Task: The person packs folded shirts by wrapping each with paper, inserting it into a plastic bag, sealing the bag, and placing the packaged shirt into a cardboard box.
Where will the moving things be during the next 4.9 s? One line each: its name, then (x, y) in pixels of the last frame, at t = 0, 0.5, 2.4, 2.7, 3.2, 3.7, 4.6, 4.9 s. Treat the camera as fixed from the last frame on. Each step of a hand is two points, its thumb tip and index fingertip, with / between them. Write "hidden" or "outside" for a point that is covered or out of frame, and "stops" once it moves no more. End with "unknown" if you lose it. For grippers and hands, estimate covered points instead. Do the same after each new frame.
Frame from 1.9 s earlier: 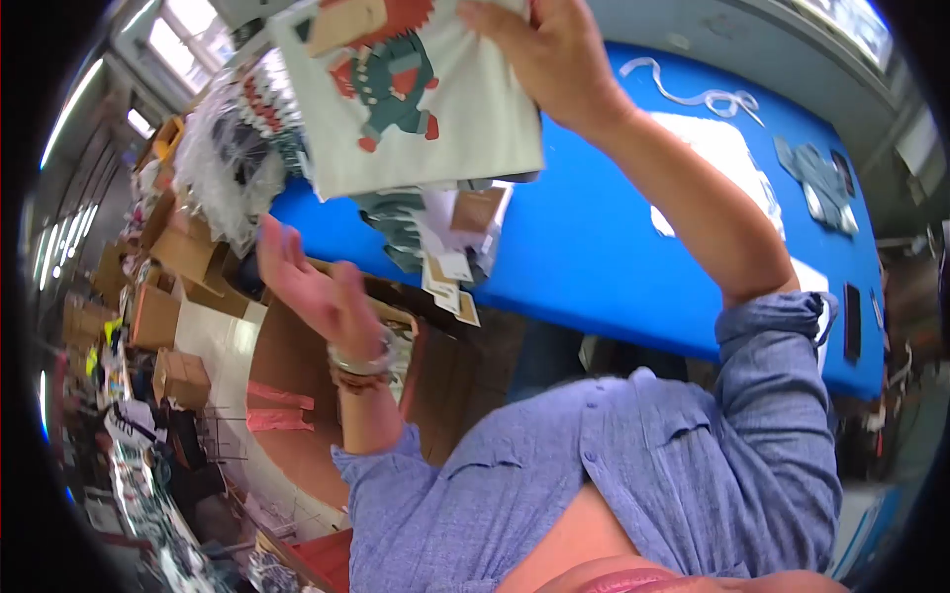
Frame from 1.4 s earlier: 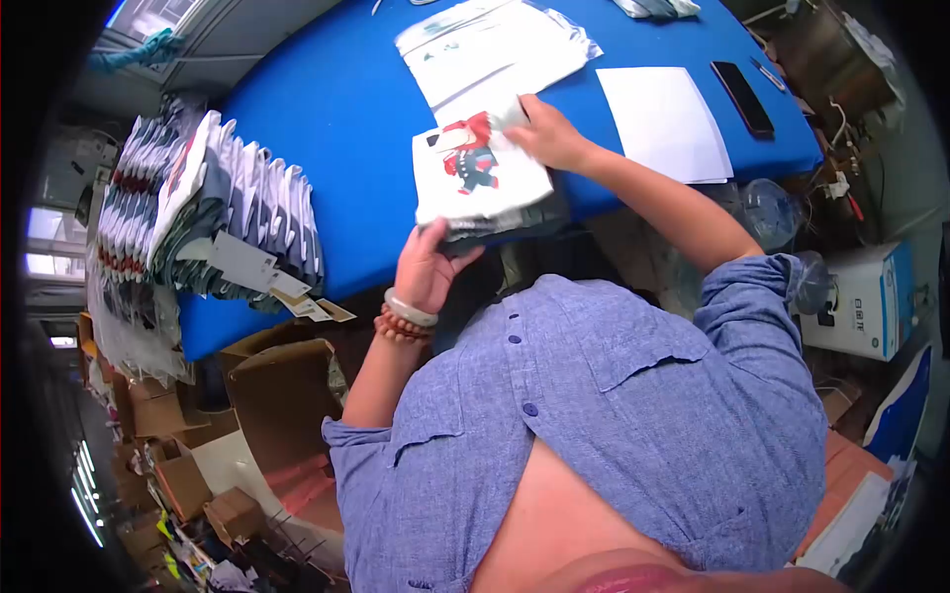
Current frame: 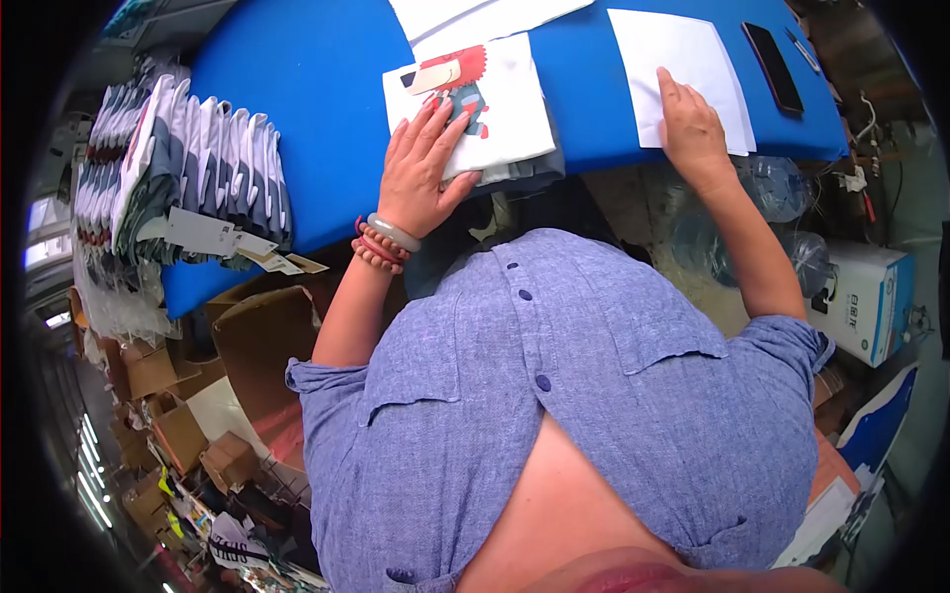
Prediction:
thin white paper sheet: (678, 80) (673, 80) (462, 61) (425, 74) (442, 75) (445, 75) (454, 84) (448, 88)
left hand: (475, 173)/(467, 114) (468, 172)/(460, 118) (430, 42)/(434, 14) (401, 63)/(405, 63) (423, 73)/(379, 48) (435, 74)/(435, 48) (439, 95)/(429, 52) (419, 97)/(414, 60)
right hand: (658, 120)/(663, 71) (655, 107)/(664, 65) outside (501, 31)/(507, 6) (501, 75)/(524, 30) (509, 80)/(518, 28) (510, 90)/(493, 47) (511, 82)/(489, 40)

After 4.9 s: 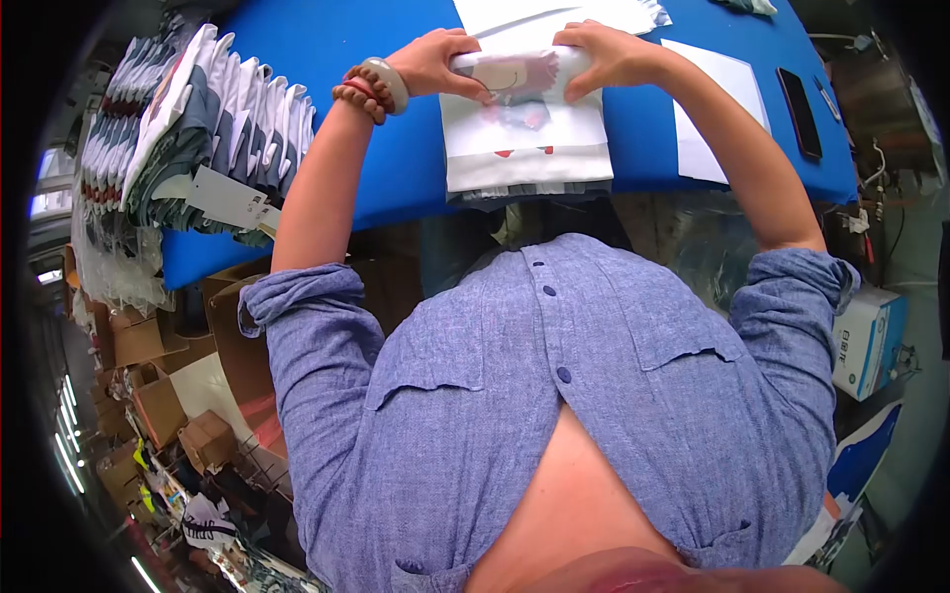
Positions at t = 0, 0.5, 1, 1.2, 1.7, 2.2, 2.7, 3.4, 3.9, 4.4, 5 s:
folded white and green cartoon shirt: (525, 123) (542, 134) (613, 147) (626, 142) (636, 146) (643, 155) (649, 164) (647, 168) (651, 166) (637, 171) (639, 177)
thin white paper sheet: (522, 92) (523, 93) (571, 111) (573, 110) (573, 111) (574, 110) (575, 108) (574, 108) (575, 111) (572, 115) (572, 119)
left hand: (480, 95)/(477, 57) (476, 102)/(467, 87) (491, 50)/(486, 20) (514, 27)/(513, 14) (528, 26)/(519, 13) (536, 37)/(534, 17) (526, 44)/(533, 25) (518, 42)/(520, 39) (507, 32)/(501, 30) (491, 80)/(520, 65) (466, 38)/(460, 45)
right hand: (574, 97)/(555, 52) (572, 92)/(573, 73) (617, 124)/(614, 110) stops

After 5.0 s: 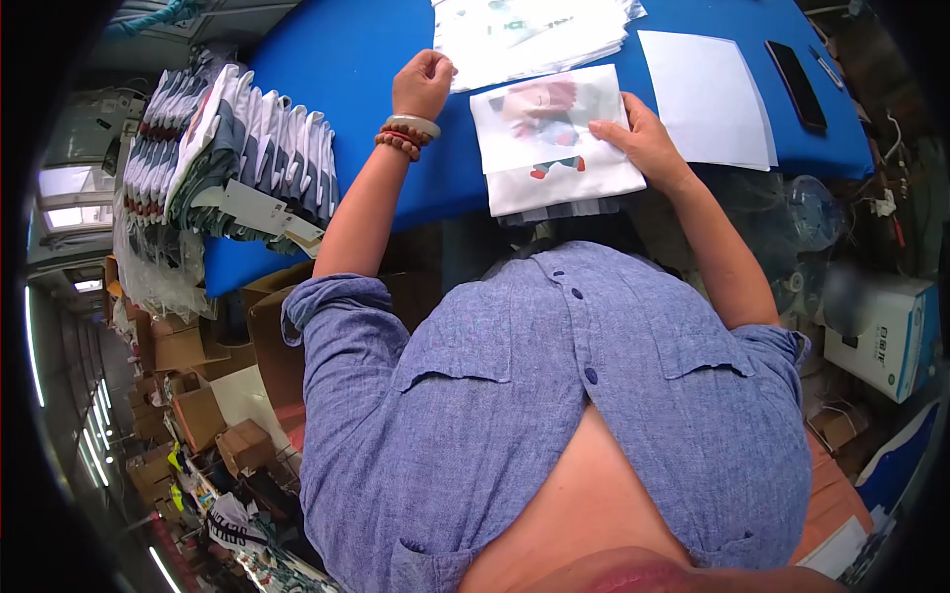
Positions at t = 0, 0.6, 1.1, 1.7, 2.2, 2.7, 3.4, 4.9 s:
folded white and green cartoon shirt: (557, 144) (557, 145) (555, 158) (568, 142) (569, 129) (561, 128) (536, 127) (537, 118)
thin white paper sheet: (549, 117) (550, 118) (548, 137) (559, 105) (565, 92) (562, 88) (535, 93) (532, 82)
left hand: (450, 57)/(448, 64) (458, 55)/(463, 58) (483, 119)/(505, 95) (479, 101)/(496, 71) (485, 79)/(511, 60) (469, 98)/(479, 80) (456, 97)/(492, 65) (497, 81)/(499, 63)
right hand: (593, 123)/(595, 104) (593, 125)/(596, 104) (597, 143)/(597, 107) (607, 124)/(606, 109) (614, 108)/(612, 104) (606, 104)/(603, 100) (571, 98)/(574, 100) (565, 76)/(568, 68)

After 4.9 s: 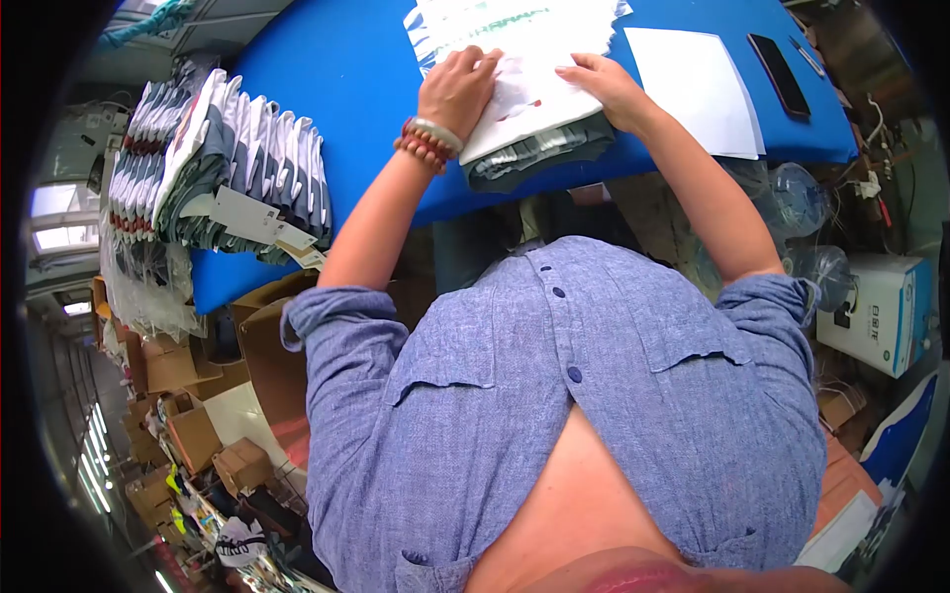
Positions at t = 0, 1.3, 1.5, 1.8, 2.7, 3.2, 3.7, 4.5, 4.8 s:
folded white and green cartoon shirt: (528, 116) (488, 88) (480, 95) (454, 96) (410, 111) (403, 95) (406, 93) (399, 111) (399, 111)
thin white paper sheet: (522, 80) (480, 52) (471, 63) (443, 68) (400, 88) (386, 91) (389, 91) stops
clear plastic bag: (512, 37) (441, 63) (435, 74) (414, 95) (412, 129) (415, 132) (423, 130) (413, 130) (411, 129)
left hand: (490, 80)/(491, 62) (439, 155)/(437, 135) (439, 162)/(435, 140) (438, 175)/(437, 156) (411, 200)/(357, 179) (399, 133)/(420, 85) (389, 118)/(404, 76) (510, 197)/(483, 150) (510, 207)/(490, 157)
right hand: (557, 73)/(558, 66) (539, 83)/(533, 84) (523, 98)/(524, 100) (506, 83)/(504, 86) (460, 112)/(461, 108) (471, 118)/(482, 91) (461, 99)/(459, 93) (491, 142)/(472, 126) (467, 142)/(449, 121)

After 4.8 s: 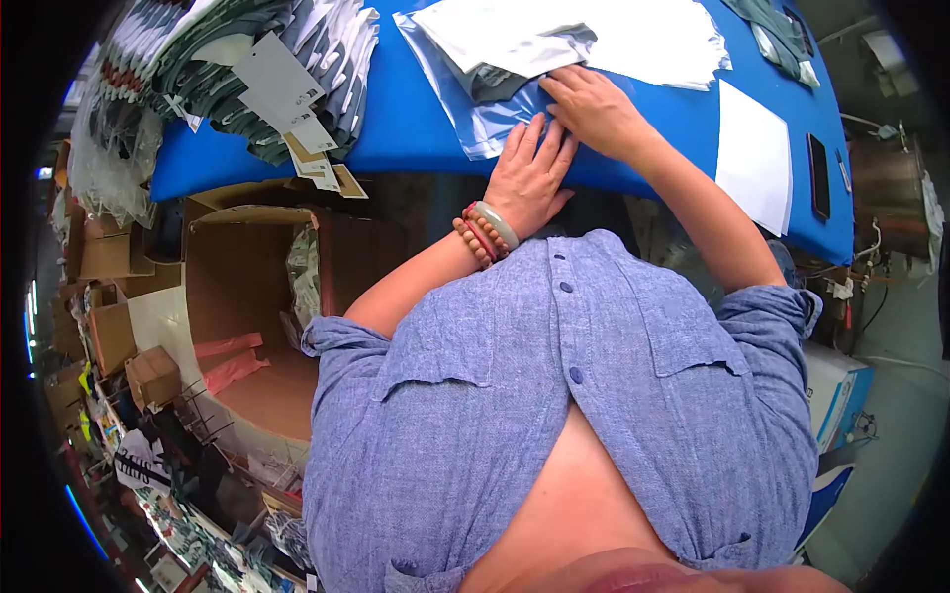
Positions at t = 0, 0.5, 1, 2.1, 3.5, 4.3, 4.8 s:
clear plastic bag: (502, 71) (504, 66) (506, 81) (508, 74) (514, 90) stops
left hand: (568, 192)/(575, 137) (557, 197)/(573, 150) (455, 163)/(472, 142) (447, 167)/(447, 144) (443, 165)/(449, 152) (439, 162)/(441, 156) (443, 144)/(430, 153)
right hand: (553, 111)/(543, 82) (509, 122)/(498, 93) (584, 134)/(584, 124) (463, 164)/(464, 157) (668, 309)/(669, 306) (634, 141)/(629, 137) (614, 127)/(625, 121)

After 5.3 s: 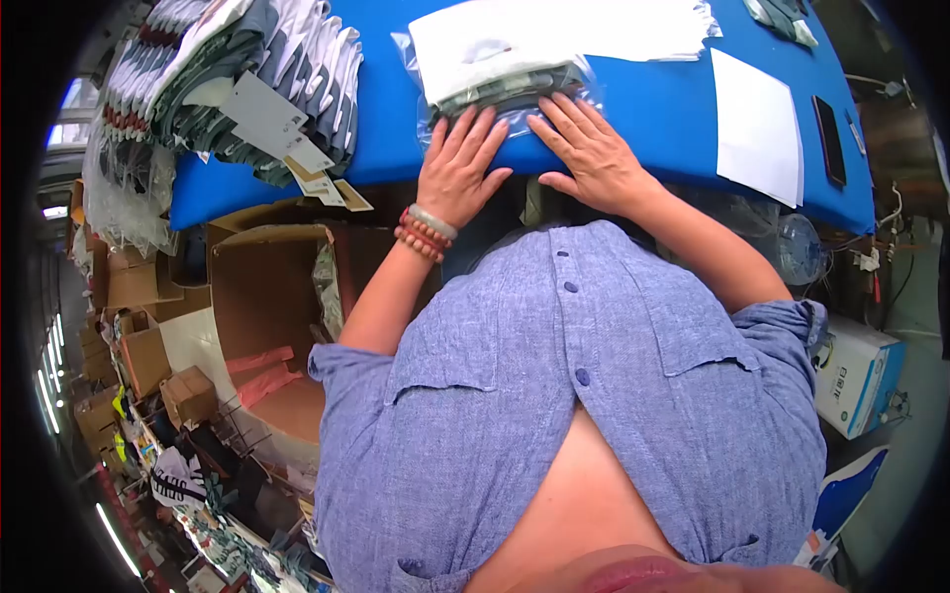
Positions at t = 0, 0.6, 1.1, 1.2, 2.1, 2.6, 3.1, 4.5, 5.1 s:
folded white and green cartoon shirt: (493, 59) (493, 59) (447, 81) (438, 81) (371, 245) (320, 305) (308, 292) hidden hidden
thin white paper sheet: (487, 33) (487, 33) (458, 45) (450, 42) hidden hidden hidden hidden hidden
clear plastic bag: (497, 68) (489, 59) (442, 95) (433, 95) (363, 247) (322, 306) (312, 291) hidden hidden
folded white and green cartoon shirt: (205, 37) (205, 37) (205, 37) (205, 37) (205, 37) (205, 37) (196, 41) (578, 99) (567, 100)
left hand: (498, 165)/(502, 125) (509, 167)/(503, 121) (456, 180)/(461, 161) (441, 175)/(442, 162) (359, 285)/(367, 247) (318, 338)/(326, 335) (308, 307)/(312, 299) (531, 142)/(535, 103) (538, 156)/(546, 112)
right hand: (547, 174)/(541, 115) (532, 163)/(538, 101) (523, 166)/(495, 131) (501, 157)/(477, 133) (328, 163)/(339, 169) outside outside (752, 192)/(755, 155) (751, 186)/(753, 172)

